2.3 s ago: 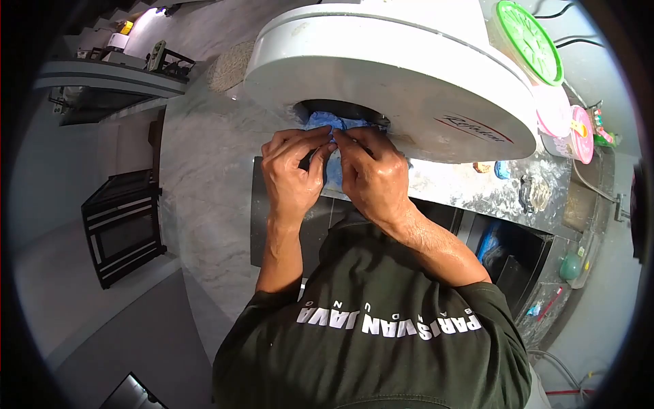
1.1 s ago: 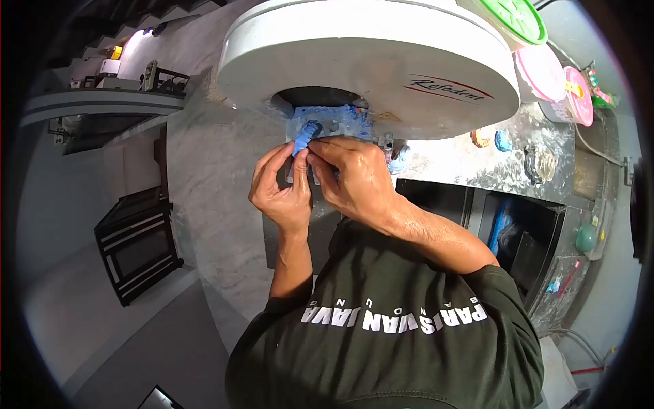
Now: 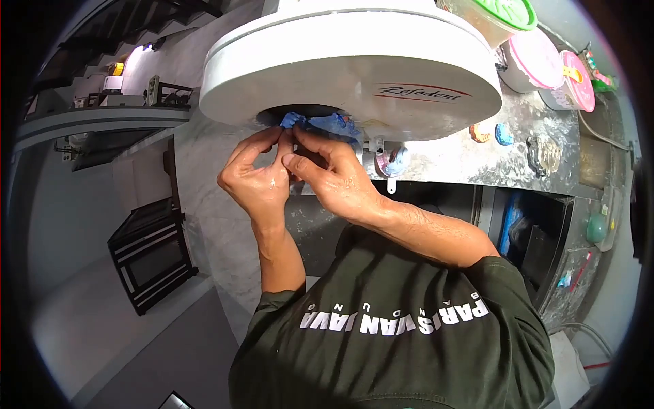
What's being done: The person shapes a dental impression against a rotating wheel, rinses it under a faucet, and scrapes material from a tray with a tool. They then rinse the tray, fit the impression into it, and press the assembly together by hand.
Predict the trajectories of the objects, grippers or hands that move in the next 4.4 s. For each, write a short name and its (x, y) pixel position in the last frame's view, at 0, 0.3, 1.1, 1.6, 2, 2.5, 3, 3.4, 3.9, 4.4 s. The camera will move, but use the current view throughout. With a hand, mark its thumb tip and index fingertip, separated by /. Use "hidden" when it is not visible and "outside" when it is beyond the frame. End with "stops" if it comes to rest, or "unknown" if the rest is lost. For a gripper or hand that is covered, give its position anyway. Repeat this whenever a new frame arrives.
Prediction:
blue dental cast: (292, 121) (296, 143) (334, 155) (355, 168) (413, 173) (492, 169) (605, 176) (623, 156) hidden hidden
left hand: (283, 134)/(274, 129) (276, 160)/(269, 154) (231, 94)/(243, 78) (261, 96)/(271, 82) (268, 117)/(278, 100) (262, 124)/(272, 106) (354, 199)/(366, 211) (481, 160)/(473, 165) (491, 143)/(482, 142) (474, 125)/(461, 131)
right hand: (288, 160)/(284, 147) (328, 176)/(322, 154) (340, 171)/(344, 151) (360, 182)/(363, 163) (417, 188)/(417, 172) (496, 173)/(494, 162) (614, 168)/(609, 163) (626, 149)/(626, 146) unknown

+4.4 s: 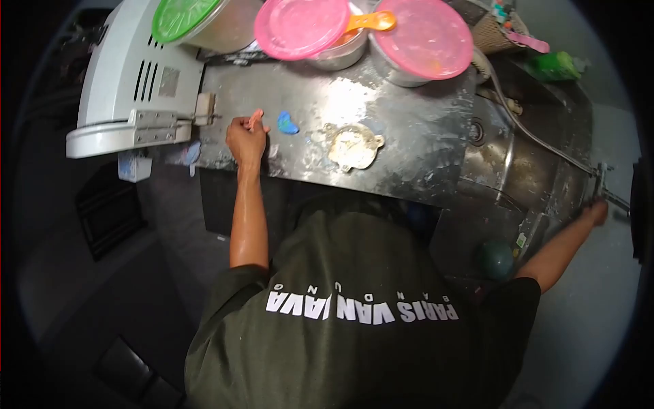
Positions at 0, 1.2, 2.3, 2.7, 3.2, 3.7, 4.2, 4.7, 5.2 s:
blue dental cast: hidden (518, 166) hidden hidden (540, 120) hidden hidden hidden hidden
small blue dental cast: (287, 124) (344, 123) (527, 164) (526, 162) (521, 158) (516, 154) (519, 161) (520, 147) (527, 156)
orange dental cast: (255, 120) (319, 106) hidden hidden hidden hidden hidden hidden hidden
orange toothbrush: hidden (507, 24) (507, 24) (507, 24) (507, 24) (510, 14) (514, 4) (556, 132) (539, 156)
left hand: (258, 116)/(248, 123) (347, 114)/(340, 103) (533, 150)/(533, 148) (529, 148)/(528, 157) (531, 159)/(528, 162) (519, 157)/(517, 141) (520, 147)/(522, 164) (521, 130)/(526, 146) (531, 136)/(532, 150)
right hand: (601, 199)/(597, 196) (526, 153)/(524, 150) (532, 161)/(530, 158) (535, 167)/(532, 165) (536, 104)/(540, 98) (499, 14)/(501, 10) (511, 12)/(511, 7) (560, 141)/(562, 126) (539, 161)/(537, 163)

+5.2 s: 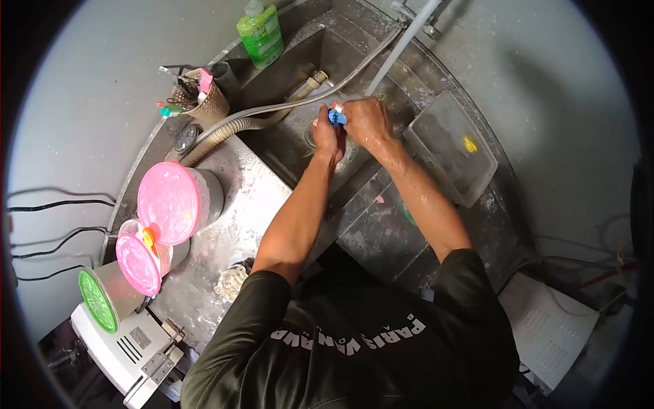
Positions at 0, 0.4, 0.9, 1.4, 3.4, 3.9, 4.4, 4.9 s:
blue dental cast: hidden hidden hidden hidden hidden (378, 128) (359, 142) (336, 128)
small blue dental cast: (336, 118) (337, 116) (340, 120) (340, 123) hidden (303, 136) (313, 143) hidden
left hand: (319, 102)/(335, 107) (328, 101)/(342, 109) (335, 107)/(350, 117) (337, 111)/(351, 123) unknown
right hand: (341, 111)/(344, 113) (351, 111)/(341, 107) (356, 115)/(339, 117) (362, 111)/(345, 115) unknown

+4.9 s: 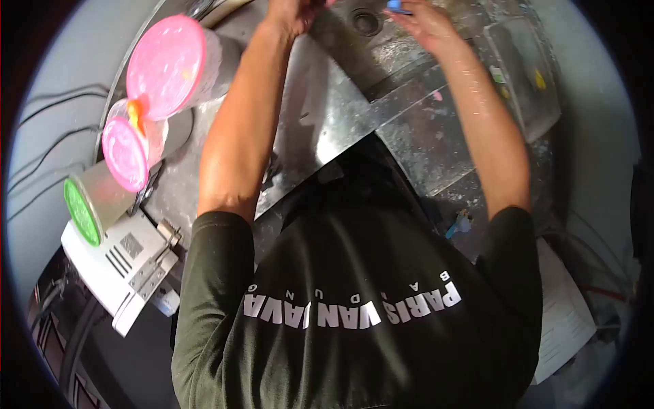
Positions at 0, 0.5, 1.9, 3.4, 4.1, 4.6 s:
blue dental cast: (395, 6) hidden (329, 9) (437, 142) (442, 145) (442, 145)
small blue dental cast: hidden hidden outside (440, 115) (437, 132) (440, 135)
blue impression tray: (460, 224) (460, 224) (460, 224) (460, 224) (459, 224) (474, 217)
pale blue dental cast: hidden hidden hidden (469, 227) (478, 225) (484, 223)
left hand: outside outside outside (439, 116)/(425, 109) (425, 126)/(427, 108) (426, 136)/(437, 107)
right hand: (402, 6)/(395, 1) outside unknown

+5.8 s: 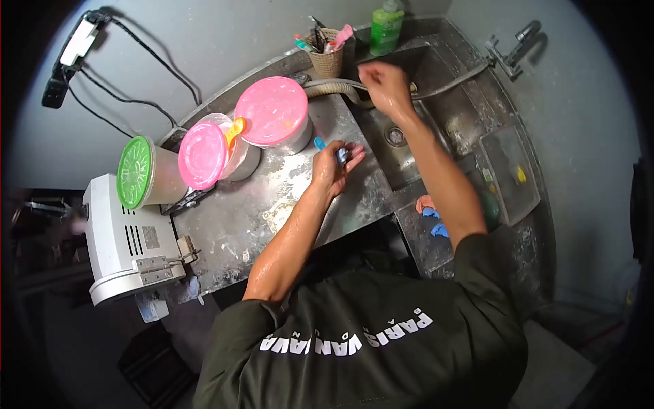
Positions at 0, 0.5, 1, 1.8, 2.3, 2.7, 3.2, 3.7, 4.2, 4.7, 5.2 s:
blue impression tray: (335, 152) (311, 167) (320, 163) (335, 139) (335, 135) (337, 133) (337, 135) (338, 139) (337, 142) (342, 144) (339, 149)
pale blue dental cast: (343, 155) (315, 166) (323, 161) (339, 136) (340, 133) (343, 131) (344, 133) (345, 137) (344, 140) (354, 150) (369, 153)
metal plaster knife: hidden hidden hidden (359, 151) (354, 151) (356, 151) (357, 155) (357, 158) (360, 166) (376, 149) (393, 179)
left hand: (342, 141)/(346, 144) (304, 155)/(319, 151) (314, 152)/(329, 147) (327, 127)/(340, 121) (323, 123)/(340, 120) (323, 119)/(345, 116) (322, 122)/(347, 118) (321, 124)/(346, 122) (321, 124)/(348, 124) (339, 128)/(359, 134) (322, 129)/(349, 128)
right hand: (360, 72)/(359, 71) (312, 28)/(319, 23) outside (365, 149)/(362, 146) (357, 151)/(361, 154) (358, 152)/(360, 155) (357, 151)/(355, 161) (359, 154)/(357, 161) (360, 159)/(361, 171) (350, 158)/(353, 143) (379, 157)/(369, 141)

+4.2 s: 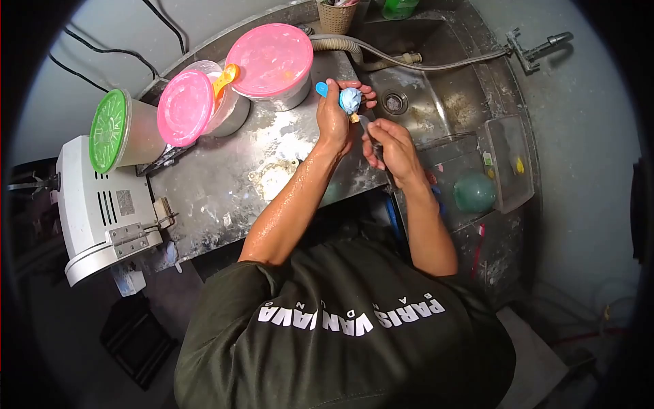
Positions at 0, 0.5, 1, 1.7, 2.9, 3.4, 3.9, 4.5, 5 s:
blue impression tray: (343, 100) (349, 104) (344, 109) (458, 205) (452, 250) stops
pale blue dental cast: (350, 99) (360, 112) (376, 118) (501, 196) (456, 176) (440, 157) (440, 144) (441, 137) (436, 130)
metal plaster knife: (368, 130) (386, 114) (402, 149) (500, 228) (484, 191) (457, 196) (458, 207) hidden hidden
left hand: (327, 79)/(357, 83) (347, 86)/(367, 96) (326, 84)/(356, 87) (461, 189)/(458, 194) (453, 178)/(454, 171) (437, 158)/(438, 153) (438, 150)/(438, 138) (437, 140)/(436, 133) (431, 131)/(433, 127)
right hand: (368, 123)/(367, 136) (356, 120)/(359, 104) (387, 123)/(378, 105) (505, 208)/(507, 191) (472, 191)/(471, 179) (457, 202)/(458, 198) (466, 186)/(470, 179) (451, 153)/(452, 136) (447, 141)/(447, 126)

